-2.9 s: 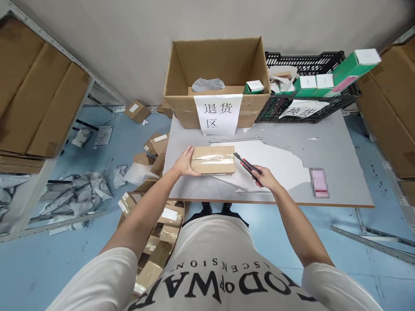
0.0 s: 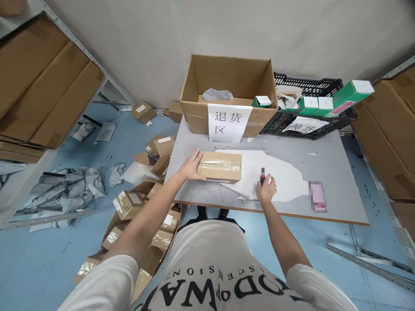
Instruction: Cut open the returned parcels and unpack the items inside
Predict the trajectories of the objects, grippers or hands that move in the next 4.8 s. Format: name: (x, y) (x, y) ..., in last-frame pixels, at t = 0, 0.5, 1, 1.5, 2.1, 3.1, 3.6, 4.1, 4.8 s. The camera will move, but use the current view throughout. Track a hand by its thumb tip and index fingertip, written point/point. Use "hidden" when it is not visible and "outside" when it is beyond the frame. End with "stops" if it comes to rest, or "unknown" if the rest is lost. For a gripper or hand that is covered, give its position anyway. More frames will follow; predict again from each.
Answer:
red and black utility knife: (263, 178) (257, 192) stops
left hand: (206, 180)/(204, 152) (216, 194)/(215, 174) (215, 197)/(214, 175) (215, 199)/(214, 176) (210, 186)/(211, 169) (196, 176)/(203, 152) (198, 174)/(203, 153) (212, 166)/(202, 151) (191, 162)/(188, 156)
right hand: (260, 182)/(270, 174) (223, 167)/(220, 154) (224, 160)/(223, 158) (226, 148)/(228, 151) (238, 149)/(240, 141) (232, 184)/(230, 186) (231, 190)/(227, 186) (224, 170)/(227, 155) (253, 168)/(258, 159)

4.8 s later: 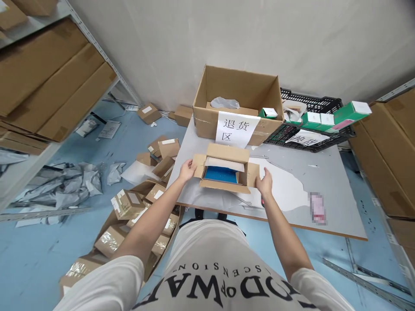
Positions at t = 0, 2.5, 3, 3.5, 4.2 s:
taped brown cardboard box: (224, 171) (225, 178) (227, 168) (270, 196) (270, 196)
white foam wrapping sheet: (224, 164) hidden (236, 181) (248, 171) (243, 172)
blue children's book: (221, 175) hidden (227, 176) (239, 160) (228, 167)
left hand: (198, 164)/(196, 158) (218, 187)/(207, 162) (216, 186)/(207, 162) (206, 175)/(217, 165) (218, 175)/(212, 162)

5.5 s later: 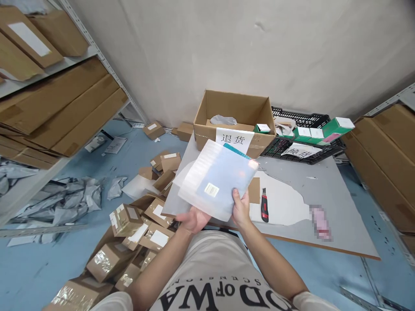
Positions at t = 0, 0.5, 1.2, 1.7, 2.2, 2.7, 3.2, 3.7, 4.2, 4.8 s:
white foam wrapping sheet: (216, 180) (212, 183) (220, 186) (188, 174) (161, 165) (162, 170) stops
blue children's book: (227, 176) (219, 184) (235, 171) (251, 168) (247, 171) (237, 174) (225, 172) (225, 180) (232, 179) (224, 179)
right hand: (235, 190)/(238, 182) (239, 172)/(235, 170) (249, 159)/(248, 160) (268, 160)/(266, 161) (264, 167)/(263, 168) (255, 166)/(252, 168) (254, 167)/(247, 166) (240, 187)/(235, 180) (239, 190)/(240, 180) (237, 202)/(241, 183)

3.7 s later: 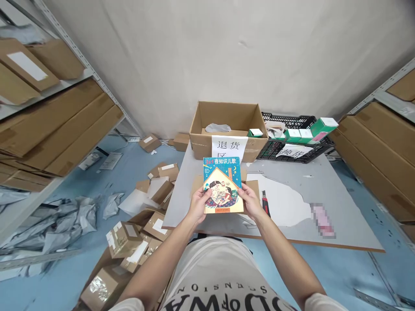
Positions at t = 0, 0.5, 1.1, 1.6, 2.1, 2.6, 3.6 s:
blue children's book: (223, 185) (230, 183) (222, 183) (222, 179) (238, 167) (289, 112) hidden
left hand: (213, 190)/(214, 186) (232, 203)/(225, 186) (214, 203)/(217, 191) (215, 195)/(220, 184) (227, 186)/(230, 176) (206, 197)/(203, 190) (203, 201)/(200, 194)
right hand: (238, 190)/(233, 184) (238, 193)/(238, 183) (237, 205)/(239, 186) (237, 199)/(234, 197) (247, 182)/(248, 181) (292, 121)/(293, 120) unknown

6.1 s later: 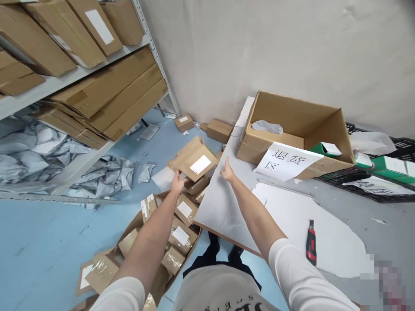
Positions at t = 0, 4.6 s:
taped brown cardboard box: (193, 160) (212, 165)
left hand: (187, 179)/(179, 168) (276, 232)/(274, 218)
right hand: (218, 171)/(224, 156) (309, 249)/(300, 229)

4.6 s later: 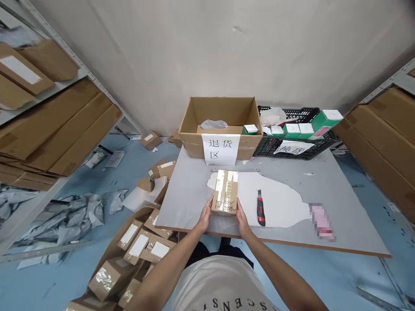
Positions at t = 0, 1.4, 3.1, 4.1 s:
small taped parcel with white label: (225, 192) (225, 197) (229, 193) (243, 197)
right hand: (238, 210)/(237, 198) (246, 212)/(236, 208) unknown

